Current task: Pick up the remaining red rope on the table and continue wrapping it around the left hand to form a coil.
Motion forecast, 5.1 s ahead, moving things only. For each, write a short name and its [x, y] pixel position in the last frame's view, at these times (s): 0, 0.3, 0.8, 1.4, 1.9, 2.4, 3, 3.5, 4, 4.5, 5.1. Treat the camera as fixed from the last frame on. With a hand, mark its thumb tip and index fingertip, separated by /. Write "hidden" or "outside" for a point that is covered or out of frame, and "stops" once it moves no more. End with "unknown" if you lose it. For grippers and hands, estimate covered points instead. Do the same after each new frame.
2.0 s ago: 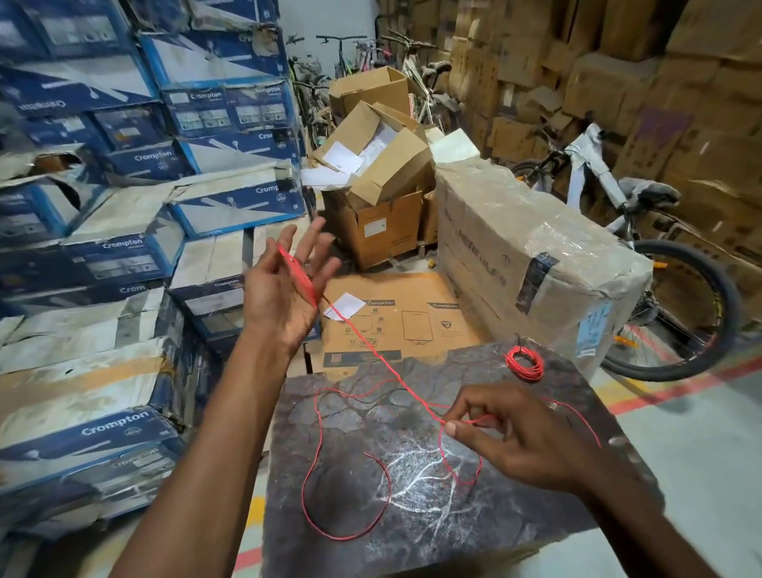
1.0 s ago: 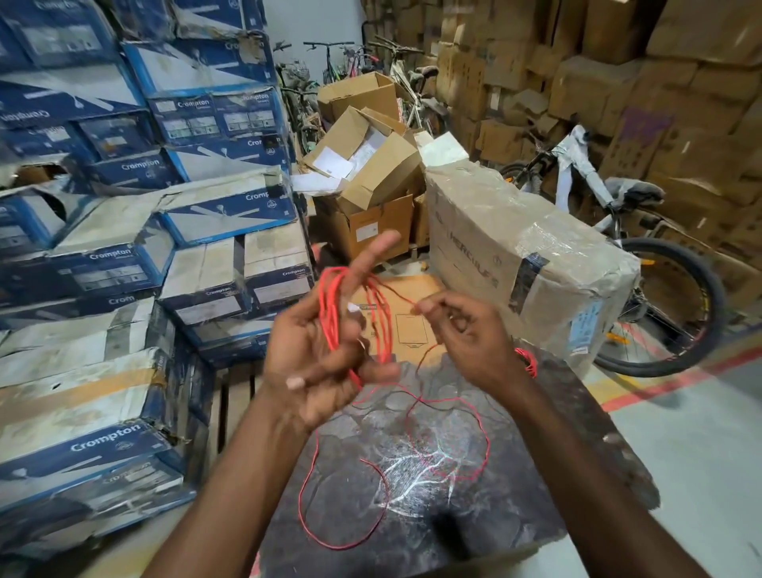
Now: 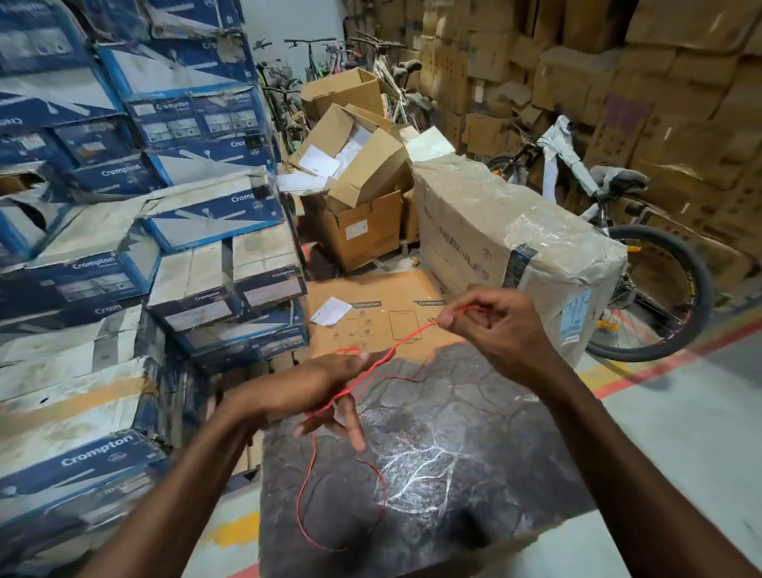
long red rope: [351, 381] [326, 349] [264, 289] [327, 343] [351, 350] [307, 295] [327, 340] [355, 376] [330, 328] [326, 343] [333, 392]
left hand: [369, 349]/[395, 350] [323, 307]/[388, 299] [245, 229]/[279, 206] [365, 339]/[379, 315] [336, 316]/[390, 296] [265, 251]/[295, 224] [374, 352]/[391, 316] [354, 340]/[431, 347] [300, 284]/[325, 256] [373, 334]/[364, 294] [331, 341]/[414, 337]
right hand: [437, 316]/[438, 317] [412, 306]/[411, 317] [416, 403]/[423, 421] [436, 336]/[423, 327] [406, 336]/[399, 353] [410, 410]/[421, 431] [457, 322]/[454, 321] [418, 282]/[417, 287] [393, 386]/[390, 402] [402, 404]/[403, 411] [386, 349]/[385, 342]

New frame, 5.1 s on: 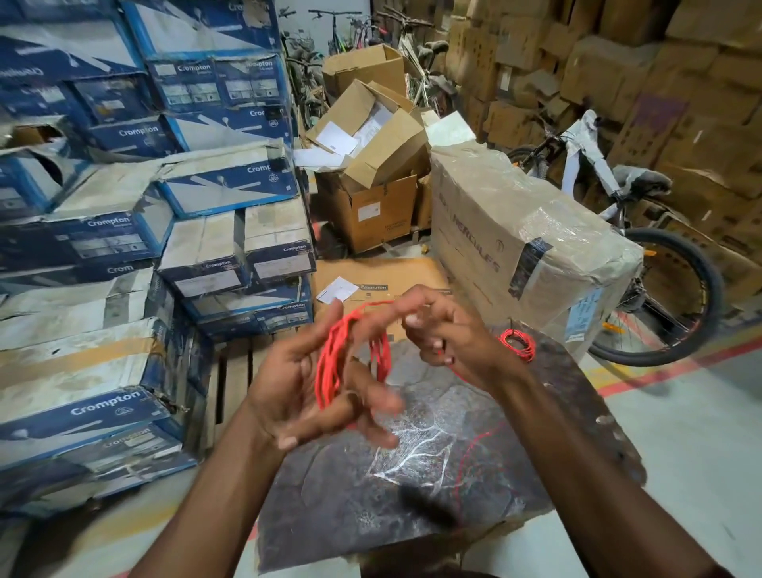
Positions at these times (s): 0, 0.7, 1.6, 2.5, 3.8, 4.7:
long red rope: [351, 355] [324, 315] [337, 324] [346, 415] [324, 333] [366, 334]
left hand: [357, 302]/[438, 306] [370, 310]/[365, 270] [323, 269]/[369, 247] [379, 382]/[395, 402] [372, 337]/[370, 295] [348, 280]/[358, 317]
right hand: [403, 321]/[403, 314] [406, 399]/[401, 402] [390, 379]/[397, 408] [451, 338]/[444, 349] [430, 438]/[421, 449] [410, 366]/[405, 357]

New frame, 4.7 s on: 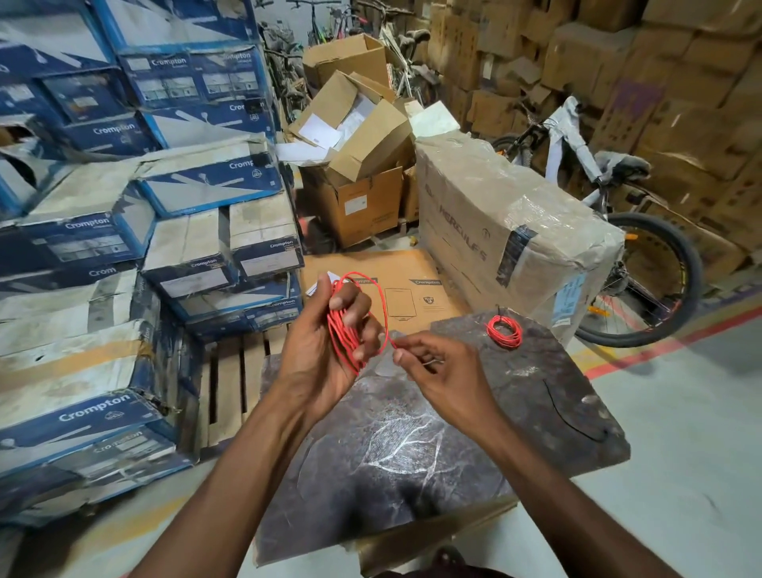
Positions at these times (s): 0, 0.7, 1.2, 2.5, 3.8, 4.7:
long red rope: [351, 324] [320, 284] [372, 324] [392, 322] [389, 305] [398, 316]
left hand: [331, 271]/[342, 308] [347, 261]/[358, 311] [345, 282]/[327, 327] [366, 278]/[344, 323] [346, 287]/[363, 301] [360, 285]/[387, 312]
right hand: [398, 354]/[392, 346] [420, 341]/[422, 342] [431, 286]/[422, 266] [410, 305]/[388, 329] [415, 298]/[406, 261] [426, 292]/[405, 280]

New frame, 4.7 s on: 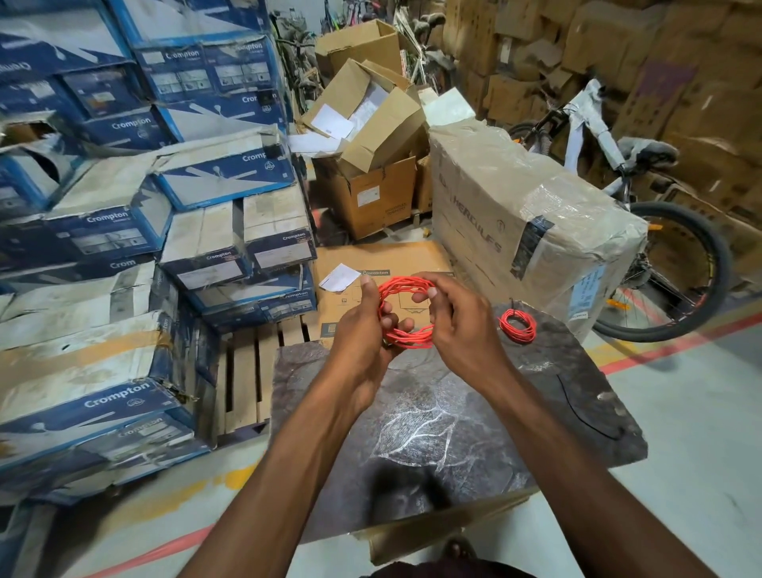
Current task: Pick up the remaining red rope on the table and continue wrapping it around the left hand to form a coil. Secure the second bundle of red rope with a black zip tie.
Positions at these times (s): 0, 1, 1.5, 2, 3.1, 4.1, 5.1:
long red rope: [406, 311] [429, 311] [455, 306] [484, 331] [525, 393] [527, 367] [521, 332]
black zip tie: [580, 417] [580, 417] [580, 417] [580, 417] [580, 410] [562, 381] [537, 359]
left hand: [368, 279]/[394, 307] [396, 284]/[401, 303] [423, 280]/[429, 300] [454, 306]/[459, 321] [498, 371]/[500, 382] [498, 340]/[496, 356] [480, 290]/[486, 322]
right hand: [435, 287]/[414, 274] [467, 288]/[455, 276] [510, 290]/[493, 274] [531, 349]/[523, 347] [590, 418]/[579, 428] [570, 384]/[571, 388] [525, 329]/[535, 340]

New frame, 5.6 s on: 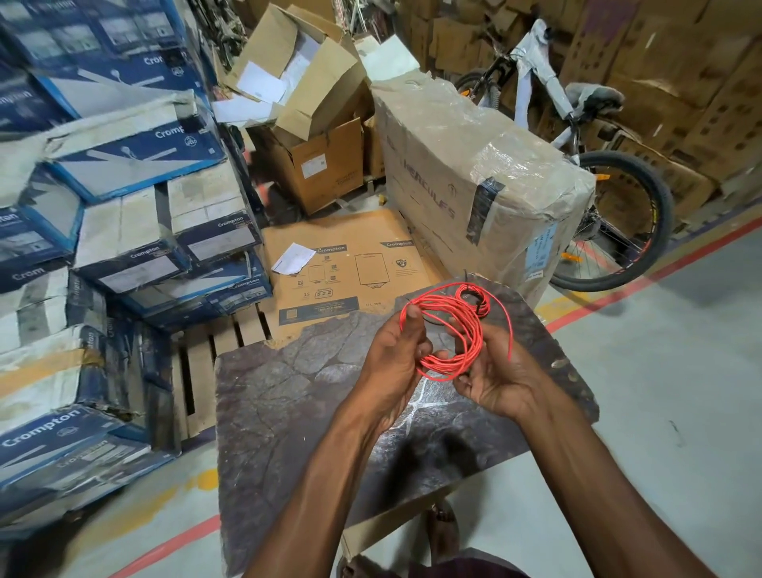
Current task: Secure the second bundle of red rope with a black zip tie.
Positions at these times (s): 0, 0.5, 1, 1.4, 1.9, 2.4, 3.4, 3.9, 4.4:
long red rope: [445, 336] [430, 351] [427, 382] [414, 385] [426, 402] [408, 407] [390, 406] [389, 401] [390, 371]
black zip tie: [443, 354] [415, 337] [444, 343] [431, 347] [447, 337] [423, 343] [402, 341] [401, 343] [395, 314]
left hand: [427, 306]/[446, 318] [411, 306]/[413, 318] [426, 321]/[432, 336] [415, 324]/[420, 342] [444, 337]/[442, 356] [422, 335]/[427, 356] [407, 336]/[409, 356] [405, 331]/[406, 351] [400, 295]/[404, 315]
right hand: [449, 325]/[443, 337] [439, 324]/[427, 336] [463, 302]/[448, 297] [456, 313]/[442, 299] [462, 297]/[461, 283] [447, 303]/[435, 297] [421, 307]/[407, 303] [419, 308]/[405, 301] [416, 271]/[408, 263]

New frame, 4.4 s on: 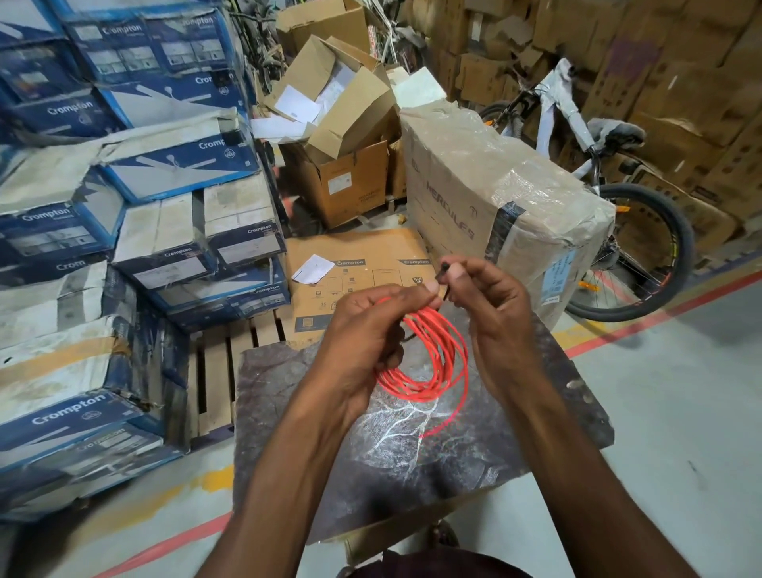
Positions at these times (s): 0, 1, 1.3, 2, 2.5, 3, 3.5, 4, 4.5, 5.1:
long red rope: [423, 355] [417, 328] [418, 328] [422, 334] [422, 336] [423, 336] [423, 340] [418, 345] [418, 355] [416, 353]
black zip tie: [442, 292] [444, 260] [446, 260] [451, 261] [452, 263] [453, 262] [453, 266] [449, 268] [443, 277] [434, 281]
left hand: [436, 288]/[438, 306] [435, 259]/[441, 278] [437, 258]/[443, 275] [440, 266]/[448, 281] [441, 266]/[448, 282] [443, 267]/[449, 283] [446, 270]/[452, 286] [447, 277]/[450, 294] [441, 287]/[440, 289] [430, 290]/[427, 302]
right hand: [450, 269]/[443, 262] [450, 236]/[440, 229] [454, 238]/[442, 231] [460, 245]/[447, 235] [461, 245]/[448, 238] [464, 248]/[451, 237] [462, 248]/[449, 242] [468, 257]/[454, 256] [452, 258]/[454, 276] [449, 249]/[446, 268]

